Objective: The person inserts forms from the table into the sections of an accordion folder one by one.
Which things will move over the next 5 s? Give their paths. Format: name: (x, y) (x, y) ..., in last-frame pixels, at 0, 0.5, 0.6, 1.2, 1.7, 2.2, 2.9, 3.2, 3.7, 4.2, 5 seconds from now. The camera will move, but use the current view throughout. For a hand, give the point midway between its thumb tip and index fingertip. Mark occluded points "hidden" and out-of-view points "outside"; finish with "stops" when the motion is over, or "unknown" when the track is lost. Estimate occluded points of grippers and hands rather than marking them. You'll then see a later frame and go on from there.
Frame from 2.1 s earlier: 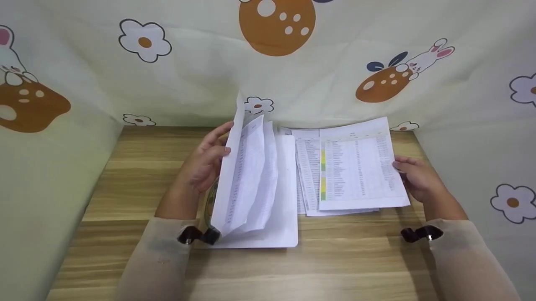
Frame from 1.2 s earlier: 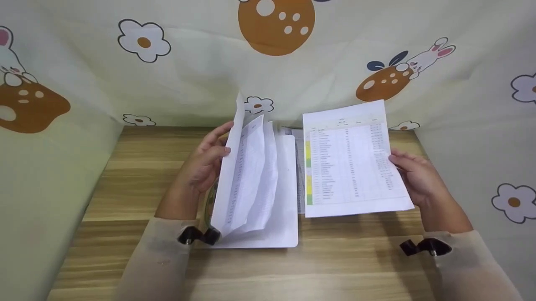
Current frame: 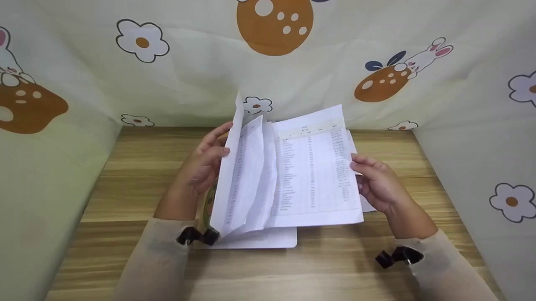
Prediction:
form with yellow and green stripe: (310, 171) (300, 173) (300, 173) (293, 176) (285, 178) (282, 179) (278, 178) (276, 179) hidden hidden hidden
right hand: (344, 165) (335, 168) (336, 169) (328, 169) (304, 169) (292, 171) (281, 173) (279, 175) (294, 169) (320, 164) (349, 156)

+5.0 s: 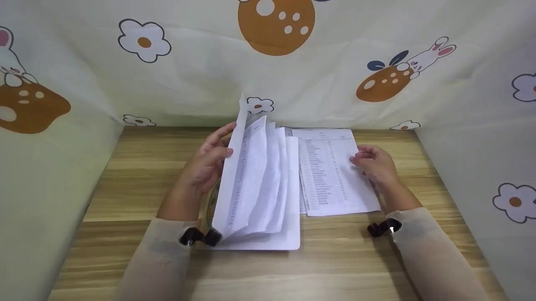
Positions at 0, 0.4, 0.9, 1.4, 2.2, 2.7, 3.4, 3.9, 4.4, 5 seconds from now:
white printed form: (336, 171) (336, 171) (336, 171) (336, 170) (335, 171) (337, 168) (346, 165) (346, 163) (339, 164) (328, 169)
right hand: (351, 156) (355, 160) (355, 164) (353, 166) (359, 163) (362, 160) (375, 156) (375, 155) (371, 158) (361, 163)

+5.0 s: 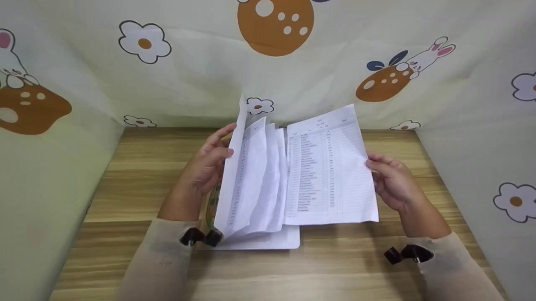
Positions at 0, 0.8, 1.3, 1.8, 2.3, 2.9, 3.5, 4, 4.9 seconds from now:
white printed form: (328, 169) (318, 179) (305, 179) (299, 182) (295, 183) (289, 182) (283, 183) hidden hidden
right hand: (361, 163) (349, 173) (335, 173) (326, 176) (308, 176) (292, 178) (285, 180) (300, 173) (332, 157)

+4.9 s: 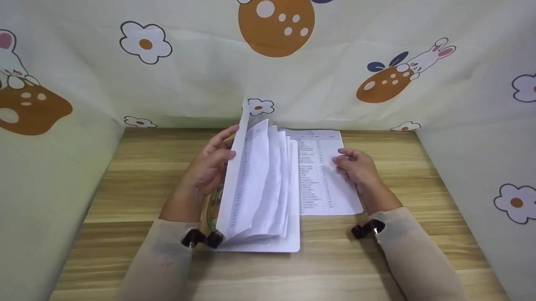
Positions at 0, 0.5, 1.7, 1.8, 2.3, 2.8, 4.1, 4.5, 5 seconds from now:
white printed form: (320, 171) (320, 171) (322, 173) (322, 173) (323, 174) (331, 173) (353, 172) (352, 168) (342, 171)
right hand: (332, 158) (339, 158) (338, 162) (338, 162) (342, 161) (356, 162) (383, 167) (385, 166) (376, 168)

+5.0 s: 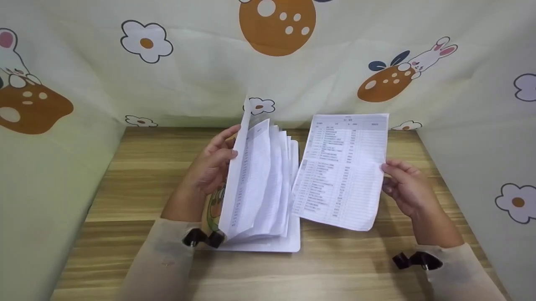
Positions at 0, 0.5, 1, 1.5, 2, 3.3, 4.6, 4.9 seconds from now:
white printed form: (343, 171) (336, 173) (329, 178) (332, 180) (332, 176) (330, 188) (306, 179) (302, 179)
right hand: (377, 167) (371, 170) (359, 176) (362, 180) (362, 177) (361, 187) (332, 172) (326, 172)

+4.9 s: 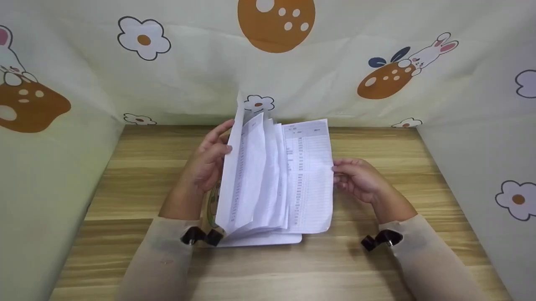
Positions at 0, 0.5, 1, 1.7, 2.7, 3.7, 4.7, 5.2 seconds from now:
white printed form: (301, 177) (300, 178) (307, 178) (301, 179) (301, 182) (294, 182) (290, 183) hidden
left hand: (229, 137) (229, 137) (229, 137) (230, 137) (231, 137) (231, 137) (232, 138) (240, 141)
right hand: (326, 170) (323, 170) (331, 171) (319, 167) (313, 166) (299, 164) (290, 163) (309, 156)

